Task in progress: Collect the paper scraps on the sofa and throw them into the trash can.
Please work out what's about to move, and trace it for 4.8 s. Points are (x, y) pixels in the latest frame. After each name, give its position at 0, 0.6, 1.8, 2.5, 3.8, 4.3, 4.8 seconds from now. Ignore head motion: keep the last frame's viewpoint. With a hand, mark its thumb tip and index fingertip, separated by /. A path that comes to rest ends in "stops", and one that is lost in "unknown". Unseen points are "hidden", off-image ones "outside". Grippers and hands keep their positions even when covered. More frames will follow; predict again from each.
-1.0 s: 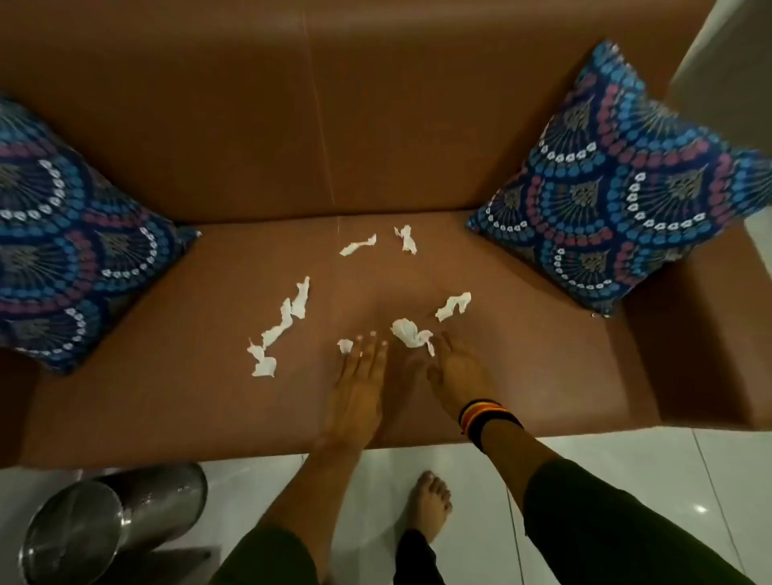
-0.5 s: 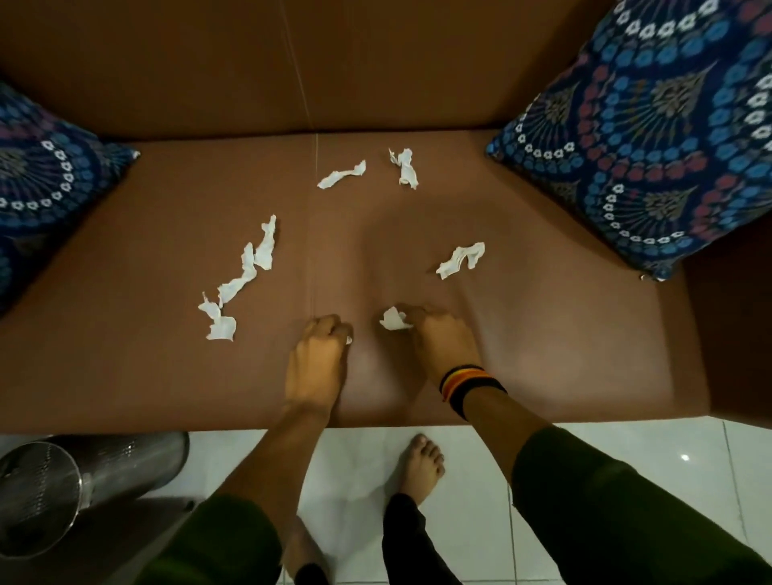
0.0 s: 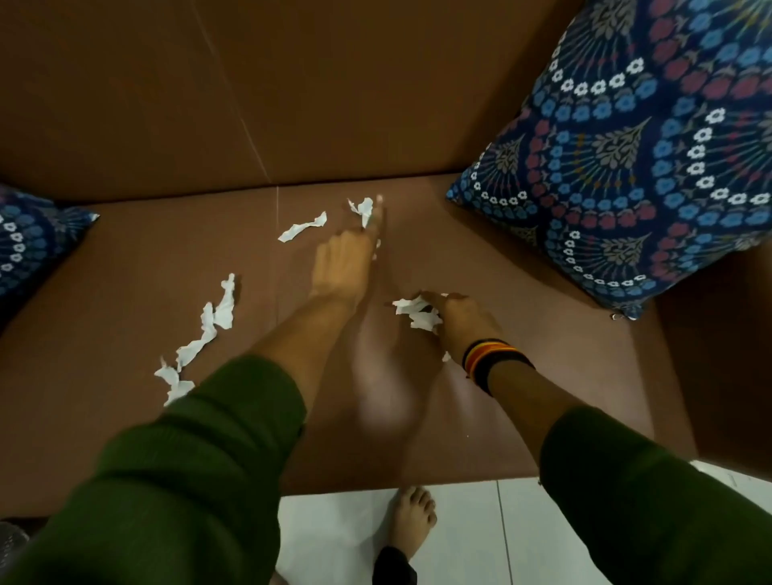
small white paper scrap: (376, 247) (324, 320) hidden hidden hidden hidden hidden
wide white paper scrap: (425, 321) (387, 354) hidden hidden hidden hidden hidden
bent white paper scrap: (410, 305) (381, 339) hidden hidden hidden hidden hidden
crumpled white paper scrap: (363, 211) (315, 299) hidden hidden hidden hidden hidden
thin white paper scrap: (302, 227) (302, 227) (302, 227) (302, 227) (272, 280) outside outside
bunch of white paper scraps: (199, 341) (199, 341) (199, 341) (199, 341) (231, 314) outside outside
left hand: (351, 254)/(370, 208) (307, 321)/(311, 313) outside (167, 395)/(135, 360) (210, 312)/(212, 311) outside outside
right hand: (440, 326)/(421, 290) (410, 361)/(404, 362) outside (211, 357)/(178, 315) (278, 284)/(284, 284) outside outside

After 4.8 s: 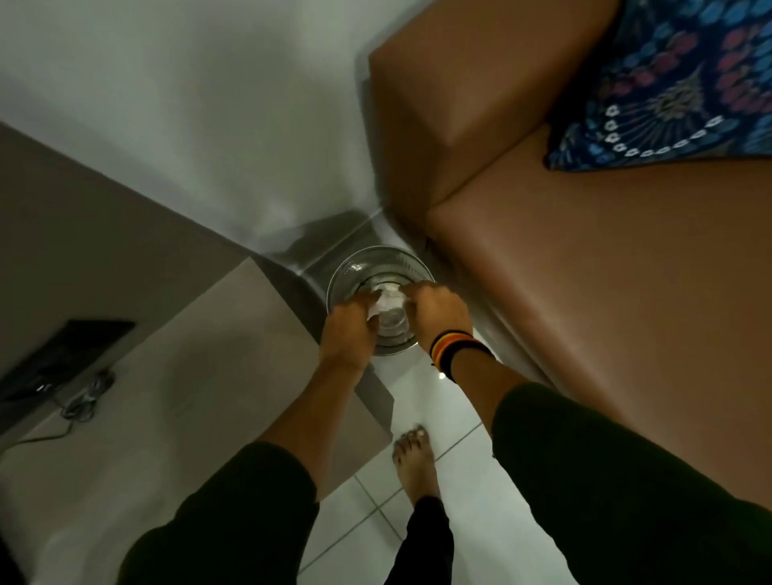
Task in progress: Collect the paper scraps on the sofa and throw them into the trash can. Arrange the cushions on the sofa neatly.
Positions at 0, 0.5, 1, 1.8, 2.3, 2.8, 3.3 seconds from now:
blue patterned cushion: (682, 78) (682, 78) outside outside outside stops
left hand: (379, 310)/(378, 294) (422, 270)/(415, 230) outside outside outside outside outside
right hand: (410, 302)/(403, 293) (538, 281)/(527, 236) outside outside outside outside outside

